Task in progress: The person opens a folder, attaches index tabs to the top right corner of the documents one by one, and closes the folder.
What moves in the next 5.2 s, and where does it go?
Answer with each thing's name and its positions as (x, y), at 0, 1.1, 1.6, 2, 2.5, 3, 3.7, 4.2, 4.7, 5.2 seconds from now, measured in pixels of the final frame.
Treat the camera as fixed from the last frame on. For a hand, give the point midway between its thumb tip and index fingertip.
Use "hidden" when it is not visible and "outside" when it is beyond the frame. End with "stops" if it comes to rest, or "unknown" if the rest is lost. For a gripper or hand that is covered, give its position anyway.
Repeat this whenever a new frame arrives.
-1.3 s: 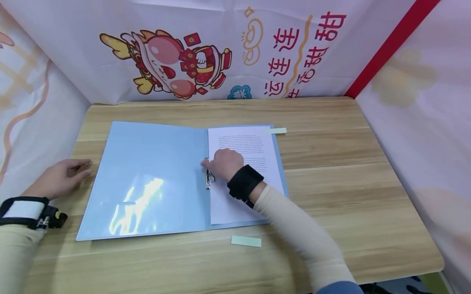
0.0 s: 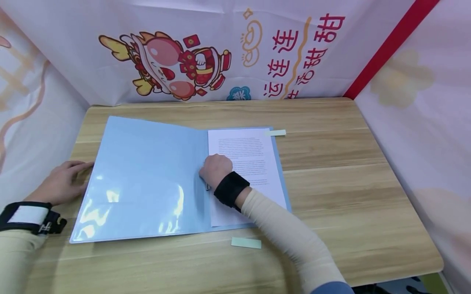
light blue folder: (185, 180) (180, 167) (184, 173) (192, 176) (195, 176) (211, 173) (241, 170) (239, 172) stops
right hand: (206, 171) (208, 158) (204, 169) (201, 170) (220, 151) (267, 134) (275, 142) (273, 158) (269, 165) (269, 167)

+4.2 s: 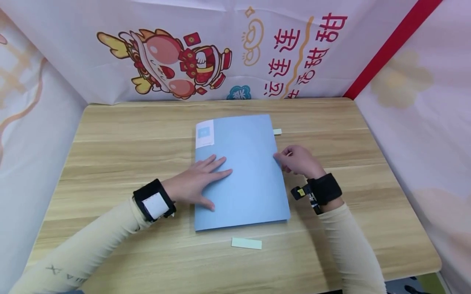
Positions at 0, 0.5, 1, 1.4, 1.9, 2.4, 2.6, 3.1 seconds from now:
right hand: (274, 158) (270, 165) (269, 167) stops

